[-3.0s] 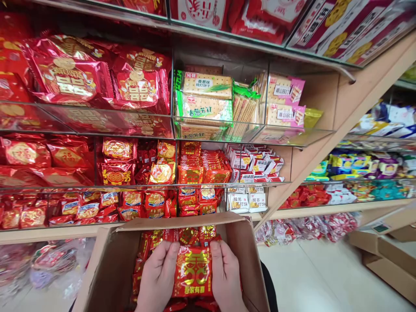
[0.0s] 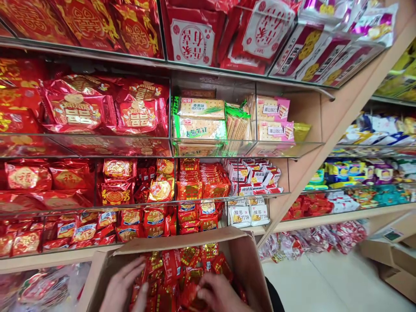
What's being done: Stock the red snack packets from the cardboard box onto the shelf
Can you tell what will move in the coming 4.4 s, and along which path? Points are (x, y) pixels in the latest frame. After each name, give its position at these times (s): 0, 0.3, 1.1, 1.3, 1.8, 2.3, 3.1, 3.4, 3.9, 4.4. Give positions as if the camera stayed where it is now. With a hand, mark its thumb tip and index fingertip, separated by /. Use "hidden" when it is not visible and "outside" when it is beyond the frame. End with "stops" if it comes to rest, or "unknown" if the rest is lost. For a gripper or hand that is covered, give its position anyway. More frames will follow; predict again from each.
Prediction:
bunch of red and gold snack packets: (190, 295) (189, 278) (190, 300) outside (189, 276) (189, 290) (189, 189) (189, 171) (189, 167) (189, 167)
left hand: (147, 283)/(146, 263) (185, 276)/(185, 270) (178, 272)/(176, 287) (191, 308)/(191, 280) (184, 263)/(181, 255) (178, 271)/(175, 272) (126, 256)/(124, 247) (127, 255)/(124, 248) (127, 254)/(125, 246) (130, 265)/(128, 249)
right hand: (198, 292)/(199, 294) (204, 263)/(206, 270) (203, 262)/(209, 279) (194, 280)/(201, 293) (199, 276)/(203, 273) (197, 280)/(195, 276) unknown

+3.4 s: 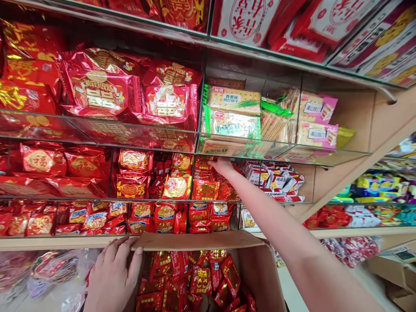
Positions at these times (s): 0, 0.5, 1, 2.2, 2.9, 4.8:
bunch of red and gold snack packets: hidden hidden hidden (216, 303) (215, 278) hidden
left hand: (140, 250)/(136, 241) (140, 249)/(136, 240) (144, 262)/(142, 245) (198, 277)/(202, 282) (210, 283)/(196, 243) unknown
right hand: (206, 156)/(211, 152) (213, 292)/(207, 271) (229, 270)/(230, 252) (243, 284)/(237, 299) (236, 292)/(240, 259) unknown

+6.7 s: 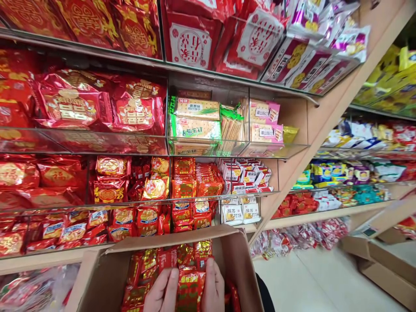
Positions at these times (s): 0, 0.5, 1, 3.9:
bunch of red and gold snack packets: (190, 290) (192, 285) (197, 290) (173, 298)
right hand: (210, 263)/(204, 263) (211, 254)/(206, 268) (199, 244)/(202, 257) outside/(177, 296)

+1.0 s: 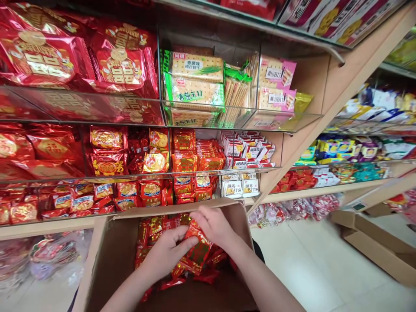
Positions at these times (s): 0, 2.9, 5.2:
bunch of red and gold snack packets: (196, 248) (176, 254) (183, 145)
left hand: (197, 237)/(193, 241) (171, 262)/(176, 253) unknown
right hand: (198, 211)/(201, 223) (179, 271)/(180, 253) (188, 149)/(192, 144)

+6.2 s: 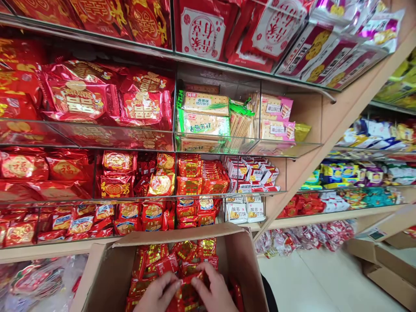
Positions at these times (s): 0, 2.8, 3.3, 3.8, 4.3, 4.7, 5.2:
bunch of red and gold snack packets: (188, 293) hidden (196, 270) (196, 269) (195, 272) (197, 267) (195, 272)
right hand: (194, 281)/(195, 269) (184, 282)/(180, 273) (212, 247)/(208, 258) (215, 246)/(211, 258) (216, 249)/(212, 256) (219, 245)/(215, 252) (214, 247)/(211, 254)

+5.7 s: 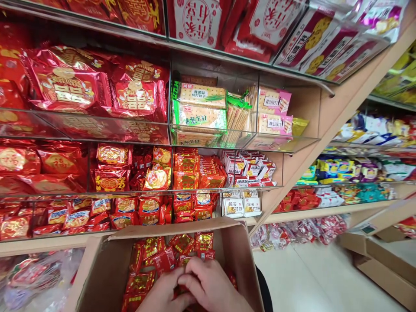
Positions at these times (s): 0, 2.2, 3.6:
bunch of red and gold snack packets: hidden (182, 288) (185, 258)
left hand: (194, 292)/(199, 277) (176, 271)/(176, 280) (185, 249)/(179, 245)
right hand: (189, 270)/(189, 272) (190, 262)/(188, 266) (197, 262)/(197, 254)

